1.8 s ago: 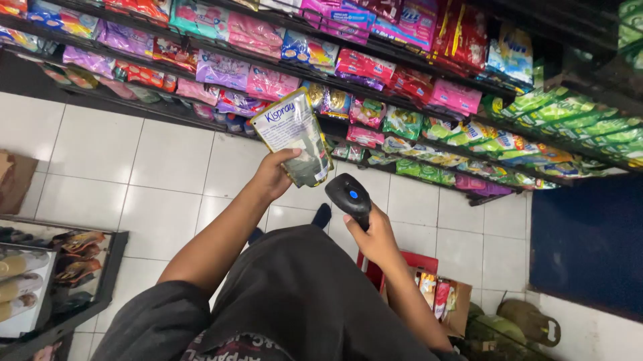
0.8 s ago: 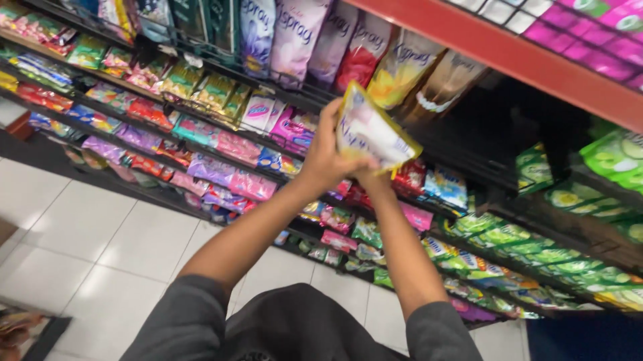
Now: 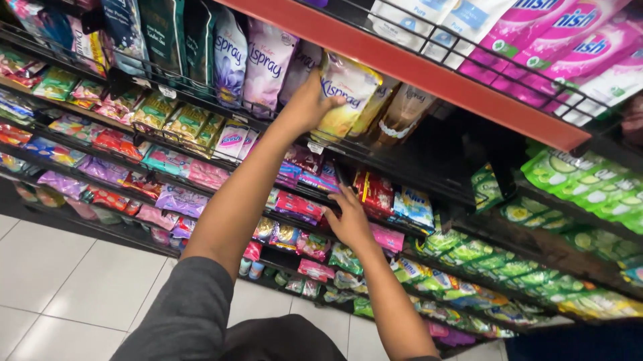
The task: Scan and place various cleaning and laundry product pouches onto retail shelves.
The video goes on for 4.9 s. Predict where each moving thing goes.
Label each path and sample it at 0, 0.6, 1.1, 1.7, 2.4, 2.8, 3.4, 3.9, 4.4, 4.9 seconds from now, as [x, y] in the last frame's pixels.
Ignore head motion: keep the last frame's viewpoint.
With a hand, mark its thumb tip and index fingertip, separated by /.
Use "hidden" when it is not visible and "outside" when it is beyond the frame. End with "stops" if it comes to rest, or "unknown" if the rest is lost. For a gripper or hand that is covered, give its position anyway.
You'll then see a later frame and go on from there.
yellow Kispray pouch: [345, 99] [296, 154] stops
black handheld barcode scanner: [340, 176] [340, 176] [340, 176] [340, 176] [340, 176] [340, 176] [340, 176] [340, 176] [340, 176] [330, 201]
red Kispray pouch: hidden outside outside outside outside outside [350, 348] [281, 333] [243, 293] [244, 282]
left hand: [343, 101]/[325, 70] [358, 265]/[363, 247] outside outside outside outside outside/[344, 353] [269, 314]/[287, 342] [241, 294]/[263, 296] [244, 286]/[255, 279]
right hand: [324, 209]/[331, 195] [307, 305]/[313, 293] outside outside outside outside outside [266, 355]/[266, 350] [229, 339]/[248, 296] [324, 210]/[337, 195]

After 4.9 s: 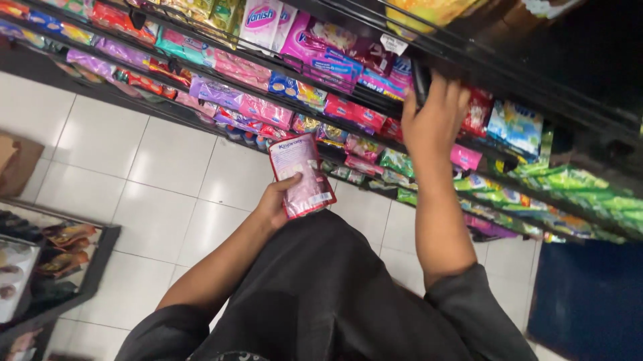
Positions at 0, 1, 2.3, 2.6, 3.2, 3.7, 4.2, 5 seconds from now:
yellow Kispray pouch: [427, 12] [427, 12] [427, 12] [427, 12] [427, 12] [427, 12] [427, 12] outside
black handheld barcode scanner: [420, 80] [323, 176] [394, 90] [400, 58] [385, 64] stops
red Kispray pouch: [301, 175] [230, 139] [224, 153] [221, 166] [296, 157] [293, 165] [289, 160] [244, 89]
left hand: [299, 176]/[310, 168] [242, 153]/[256, 140] [197, 142]/[244, 140] [190, 155]/[257, 147] [275, 152]/[276, 140] [267, 150]/[269, 153] [251, 142]/[254, 134] [232, 115]/[251, 92]
right hand: [408, 92]/[432, 70] [326, 206]/[325, 186] [386, 114]/[407, 100] [394, 64]/[400, 58] [289, 178]/[294, 166] [301, 177]/[305, 162] [291, 174]/[301, 150] outside

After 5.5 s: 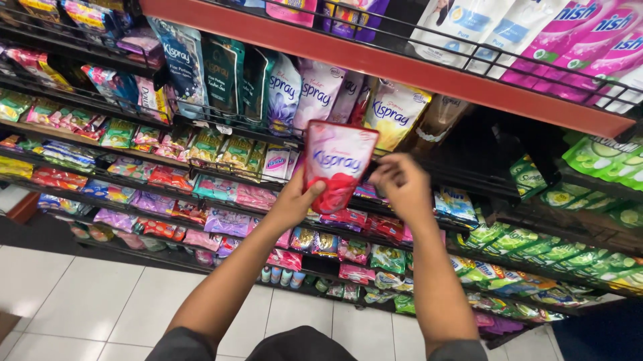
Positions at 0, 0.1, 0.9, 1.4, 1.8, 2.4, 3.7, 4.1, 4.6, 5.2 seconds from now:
yellow Kispray pouch: [394, 115] [394, 115] [394, 115] [394, 115] [394, 115] [395, 118] [407, 118] [406, 119] [394, 130] [394, 130]
red Kispray pouch: [337, 165] [349, 163] [367, 116] [363, 119] [353, 113] [358, 117] stops
left hand: [324, 183]/[320, 157] [333, 180]/[329, 152] [343, 113]/[322, 125] [340, 114]/[326, 127] [340, 145]/[323, 155] [317, 222]/[307, 233] [407, 219]/[393, 231] [384, 230]/[372, 240] [312, 262]/[299, 271] [310, 330]/[309, 334]
right hand: [378, 169]/[393, 161] [368, 185]/[376, 163] [368, 128]/[367, 122] [369, 122]/[363, 130] [353, 125]/[357, 123] [398, 139]/[405, 127] [405, 139]/[407, 131] [404, 145]/[409, 138] [399, 152]/[414, 140] outside

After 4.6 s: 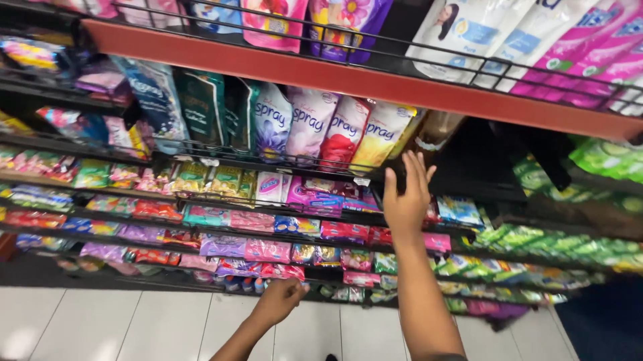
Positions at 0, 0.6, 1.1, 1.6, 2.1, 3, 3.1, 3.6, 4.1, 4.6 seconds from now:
orange-gold Kispray pouch: hidden hidden outside outside outside outside outside [515, 353] [460, 324] [463, 308]
left hand: [308, 288]/[296, 299] [315, 351]/[314, 357] outside outside outside outside outside outside outside/[416, 343] [407, 325]/[410, 325]
right hand: [390, 170]/[405, 154] outside outside outside outside outside outside outside outside [427, 339]/[427, 333]

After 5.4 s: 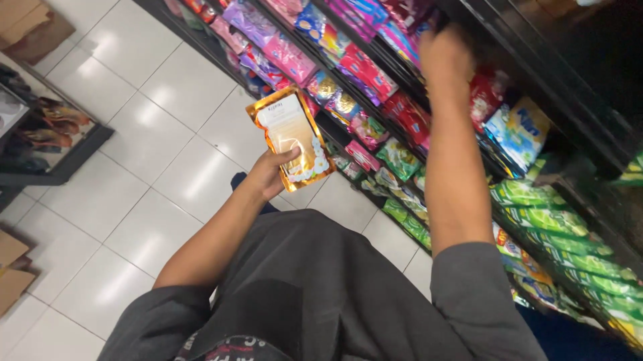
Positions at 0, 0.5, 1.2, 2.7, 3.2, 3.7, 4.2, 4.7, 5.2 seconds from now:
black handheld barcode scanner: [368, 117] [324, 141] [256, 136] [418, 45] stops
orange-gold Kispray pouch: [291, 138] [257, 74] [272, 69] [330, 88] [303, 84] [393, 54] [606, 33] outside outside
left hand: [297, 149]/[305, 137] [237, 65]/[264, 67] [242, 52]/[266, 56] [305, 67]/[336, 86] [248, 44]/[305, 51] [321, 31]/outside outside outside outside
right hand: [428, 32]/[450, 26] [316, 175]/[319, 153] [248, 156]/[264, 145] outside outside [279, 80]/[319, 39] [566, 2]/outside outside outside

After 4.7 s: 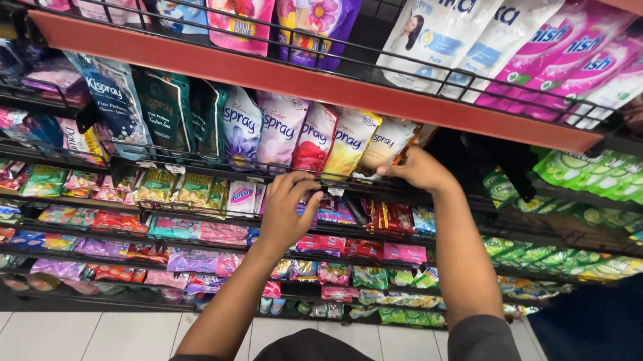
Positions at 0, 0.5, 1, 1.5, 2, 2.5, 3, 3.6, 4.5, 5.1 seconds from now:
orange-gold Kispray pouch: [387, 145] [386, 145] [387, 142] [374, 152] hidden hidden hidden hidden hidden hidden
left hand: [320, 195]/[316, 186] [303, 217]/[301, 209] [283, 248]/[282, 240] [299, 337]/[298, 335] outside outside outside outside outside outside
right hand: [380, 174]/[377, 158] [379, 171]/[377, 152] [371, 175]/[373, 161] outside outside outside outside outside outside outside

